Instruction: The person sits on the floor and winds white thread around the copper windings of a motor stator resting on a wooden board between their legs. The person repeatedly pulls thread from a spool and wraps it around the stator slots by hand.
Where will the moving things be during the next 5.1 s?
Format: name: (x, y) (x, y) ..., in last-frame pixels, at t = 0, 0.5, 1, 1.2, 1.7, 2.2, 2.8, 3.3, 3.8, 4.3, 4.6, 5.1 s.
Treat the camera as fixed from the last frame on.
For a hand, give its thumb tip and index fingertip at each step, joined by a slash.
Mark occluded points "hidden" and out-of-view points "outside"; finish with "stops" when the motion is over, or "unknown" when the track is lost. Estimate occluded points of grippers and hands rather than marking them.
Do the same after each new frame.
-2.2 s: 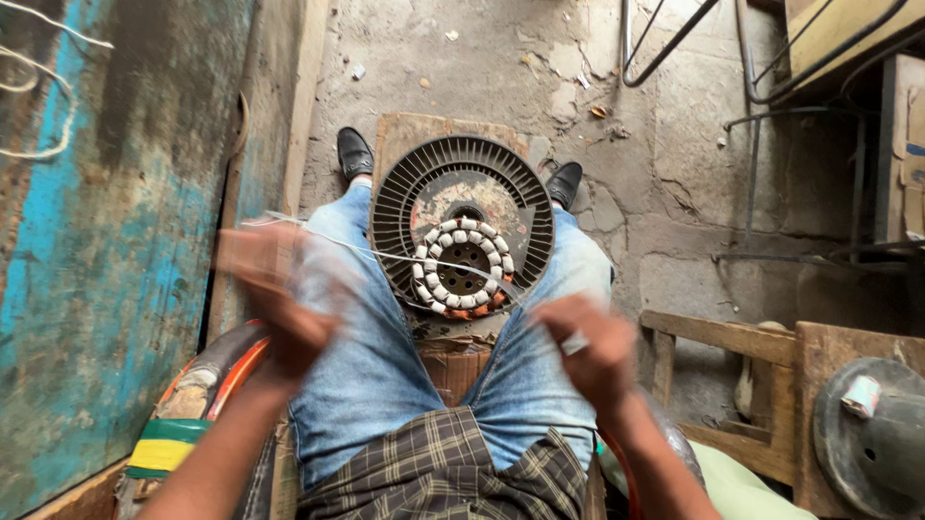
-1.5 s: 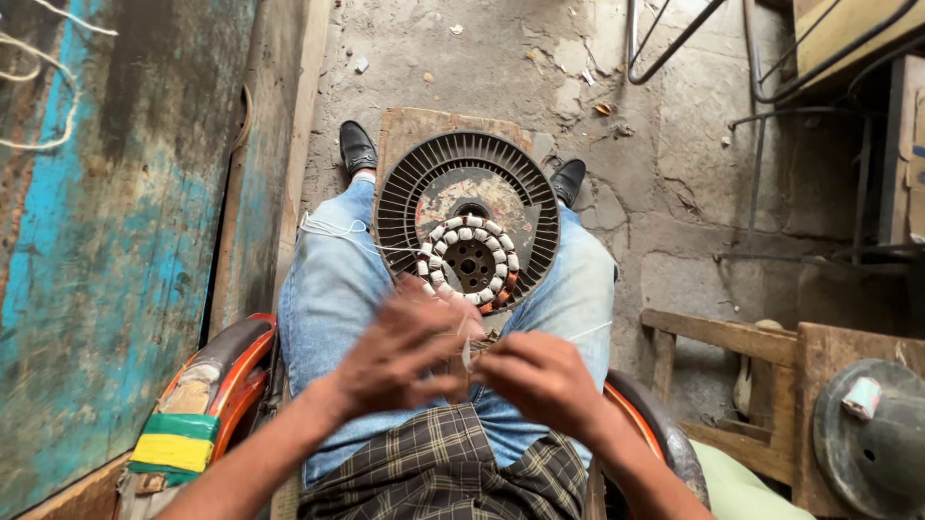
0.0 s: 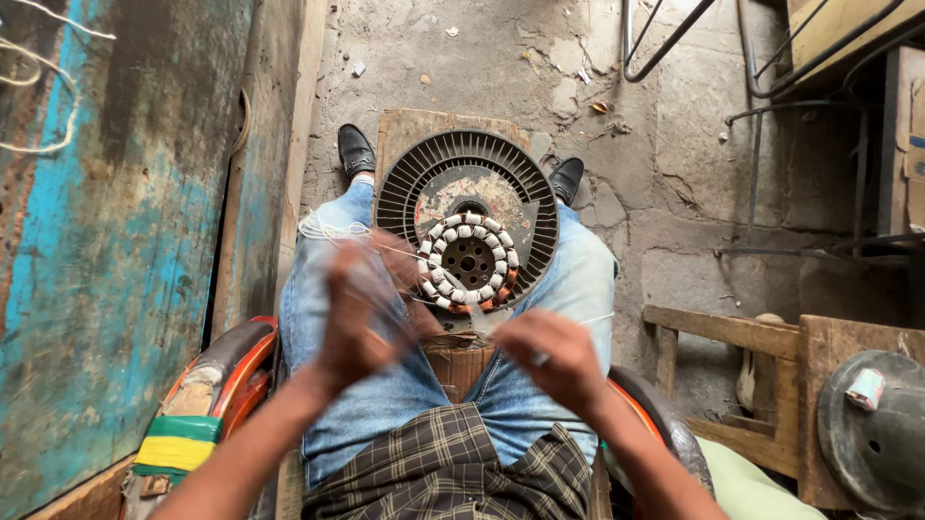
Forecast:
white thread: (426, 274) (442, 312) (453, 299) (471, 350) (474, 355) (470, 365) (439, 302) (440, 302) (454, 332) (422, 274) (350, 275) (397, 297)
left hand: (418, 328)/(408, 288) (408, 315)/(387, 292) (413, 311)/(400, 275) (437, 329)/(447, 324) (449, 338)/(455, 335) (462, 361)/(454, 347) (363, 269)/(377, 277) (381, 287)/(395, 283) (418, 310)/(425, 315) (338, 278)/(342, 306) (431, 458)/(425, 452) (461, 388)/(469, 370)
right hand: (500, 342)/(501, 333) (488, 358)/(488, 345) (500, 351)/(500, 342) (498, 361)/(500, 349) (497, 363)/(499, 349) (488, 370)/(488, 357) (517, 332)/(516, 321) (510, 340)/(511, 329) (499, 354)/(500, 343) (587, 282)/(588, 274) (640, 256)/(632, 239) (567, 302)/(558, 293)

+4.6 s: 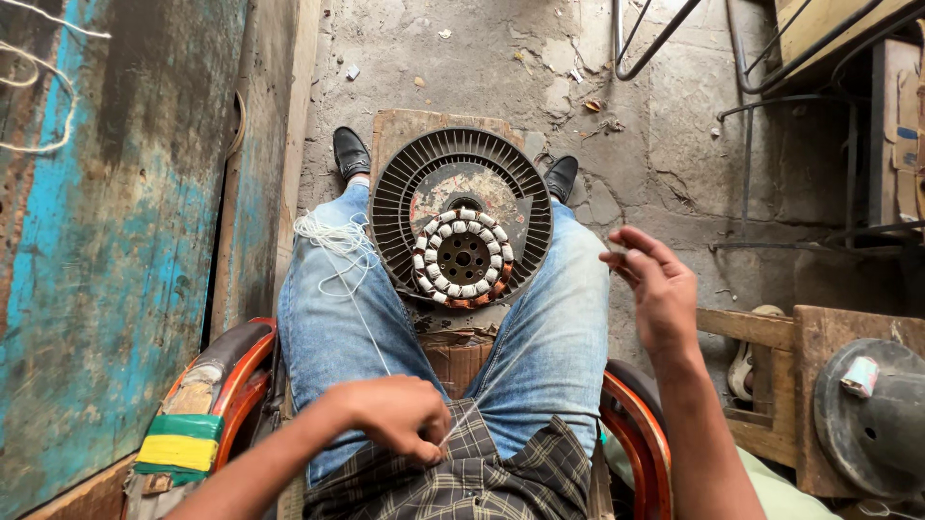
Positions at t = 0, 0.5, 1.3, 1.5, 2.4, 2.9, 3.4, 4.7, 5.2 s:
white thread: (347, 274) (394, 296) (359, 276) (358, 273) (343, 252) (344, 251) (345, 253) (446, 342) (436, 360)
left hand: (431, 455)/(426, 449) (459, 385)/(467, 367) (464, 356)/(472, 344) (464, 361)/(471, 355) (439, 387)/(432, 369) (445, 370)/(434, 359) (440, 344)/(424, 333) (475, 373)/(476, 362) (476, 443)/(476, 441)
right hand: (634, 250)/(626, 233) (563, 296)/(554, 288) (486, 355)/(487, 345) (485, 353)/(491, 343) (477, 311)/(489, 311) (476, 307)/(489, 309) (479, 295)/(485, 296) (460, 414)/(454, 400) (483, 413)/(467, 372)

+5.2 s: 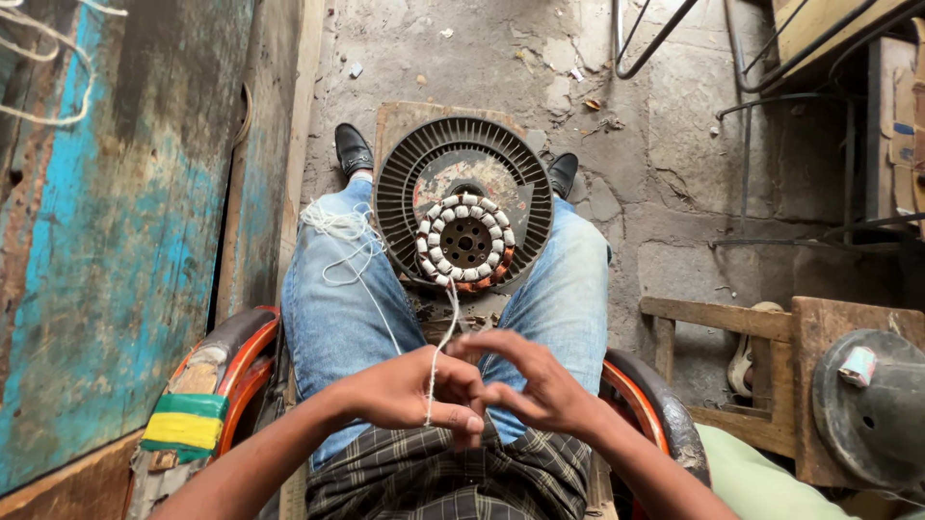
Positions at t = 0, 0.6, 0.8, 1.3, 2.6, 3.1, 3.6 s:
white thread: (438, 347) (512, 299) (455, 311) (517, 284) (598, 274) (453, 304) (457, 311)
left hand: (478, 428)/(477, 427) (451, 309)/(456, 323) (460, 333)/(454, 345) (463, 330)/(458, 330) (460, 326)/(453, 325) (462, 325)/(444, 335) (464, 332)/(452, 334)
right hand: (484, 399)/(469, 358) (795, 246)/(803, 243) (553, 321)/(567, 264) (833, 232)/(876, 209) unknown

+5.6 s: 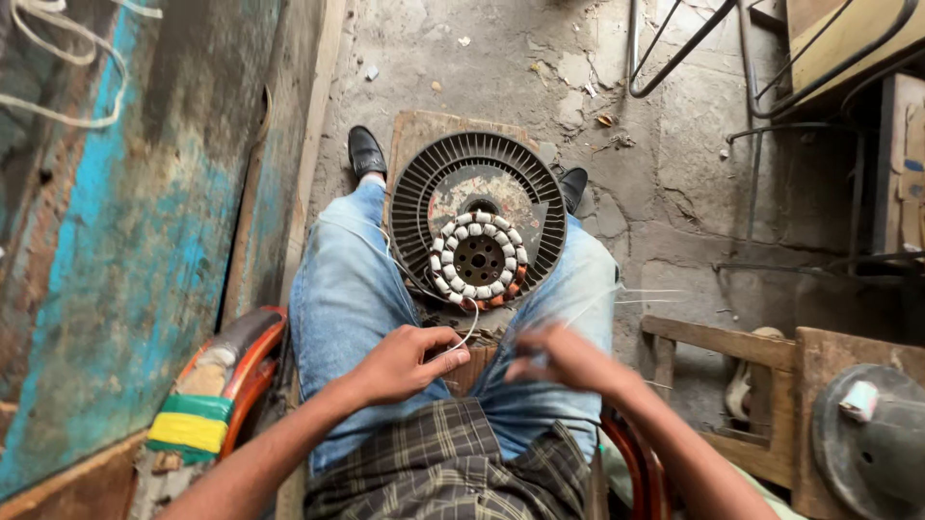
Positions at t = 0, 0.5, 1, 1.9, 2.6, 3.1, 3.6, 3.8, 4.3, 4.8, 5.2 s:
white thread: (471, 325) (602, 283) (554, 294) (615, 277) (535, 300) (536, 296) (528, 301) (509, 284) (492, 265) (501, 328) (528, 307)
left hand: (466, 355)/(463, 351) (465, 348)/(458, 346) (433, 316)/(421, 320) (468, 349)/(470, 341) (462, 333)/(470, 328) (444, 319)/(459, 312) (440, 324)/(457, 302) (441, 322)/(458, 301) (444, 326)/(468, 301) (441, 319)/(465, 298) (442, 311)/(467, 295)
right hand: (512, 368)/(505, 335) (815, 238)/(882, 207) (706, 291)/(695, 269) (846, 248)/(887, 204) (600, 304)/(604, 287) (462, 336)/(460, 326) (473, 334)/(475, 331) (472, 311)/(475, 311) (480, 292)/(487, 287) (538, 363)/(556, 365) (583, 328)/(594, 293)

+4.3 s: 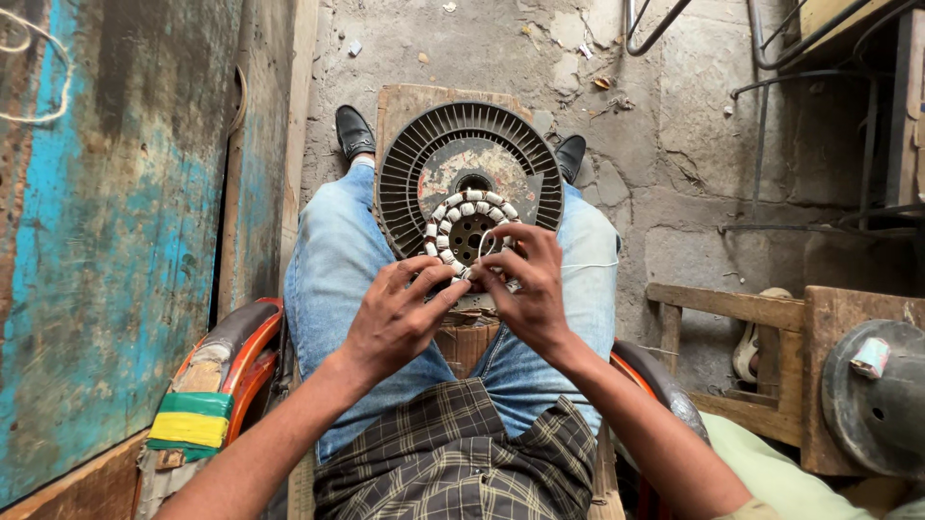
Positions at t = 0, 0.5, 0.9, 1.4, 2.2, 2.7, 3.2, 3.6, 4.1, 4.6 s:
white thread: (488, 243) (502, 306) (528, 283) (555, 263) (477, 308) (460, 300) (486, 328) (490, 309) (477, 329) (491, 275)
left hand: (444, 308)/(465, 281) (440, 300)/(463, 278) (440, 293)/(465, 275) (433, 264)/(466, 265) (453, 287)/(462, 269) (446, 282)/(453, 269) (462, 350)/(462, 337) (467, 381)/(469, 333) (481, 351)/(501, 324) (381, 264)/(393, 296)
right hand: (478, 271)/(485, 265) (541, 338)/(560, 340) (586, 301)/(595, 264) (483, 332)/(477, 330) (491, 349)/(487, 347) (493, 294)/(484, 334) (520, 322)/(522, 328) (485, 353)/(492, 339) (481, 372)/(483, 360) (602, 253)/(611, 244)

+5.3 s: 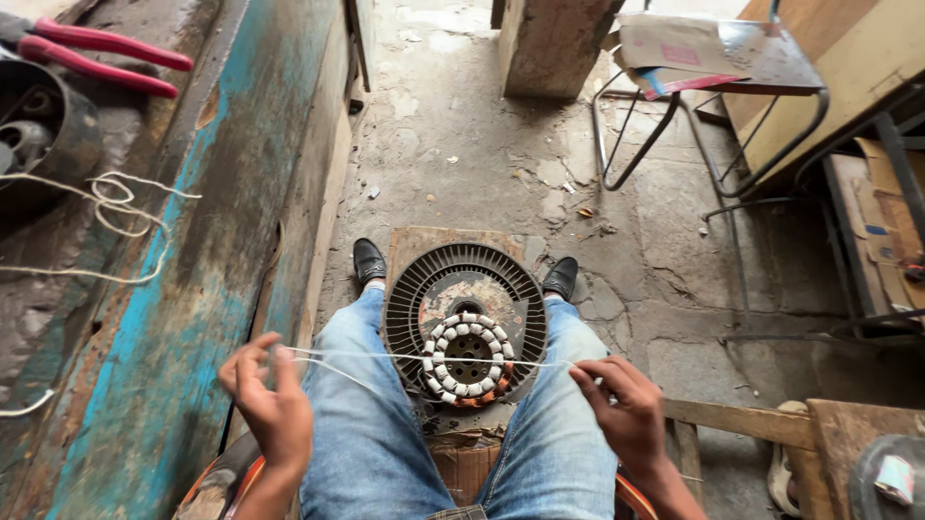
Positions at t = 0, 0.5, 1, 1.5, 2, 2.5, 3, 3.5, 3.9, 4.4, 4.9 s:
white thread: (419, 358) (411, 355) (397, 359) (399, 360) (407, 373) (395, 380) (363, 368) (361, 365) (366, 362) stops
left hand: (299, 350)/(288, 342) (298, 352)/(301, 345) (295, 339)/(304, 342) (333, 356)/(341, 355) (354, 372)/(366, 372) (416, 409)/(425, 412) (430, 434)/(441, 442) (453, 451)/(451, 457) (459, 460)/(450, 423) (455, 459)/(449, 422) (431, 432)/(428, 423)
right hand: (575, 374)/(575, 365) (568, 378)/(568, 369) (547, 392)/(549, 385) (549, 397)/(549, 387) (540, 409)/(539, 399) (526, 424)/(521, 417) (512, 442)/(510, 433) (503, 455)/(503, 447) (493, 457)/(492, 446) (490, 455)/(491, 446) (486, 457)/(486, 448)

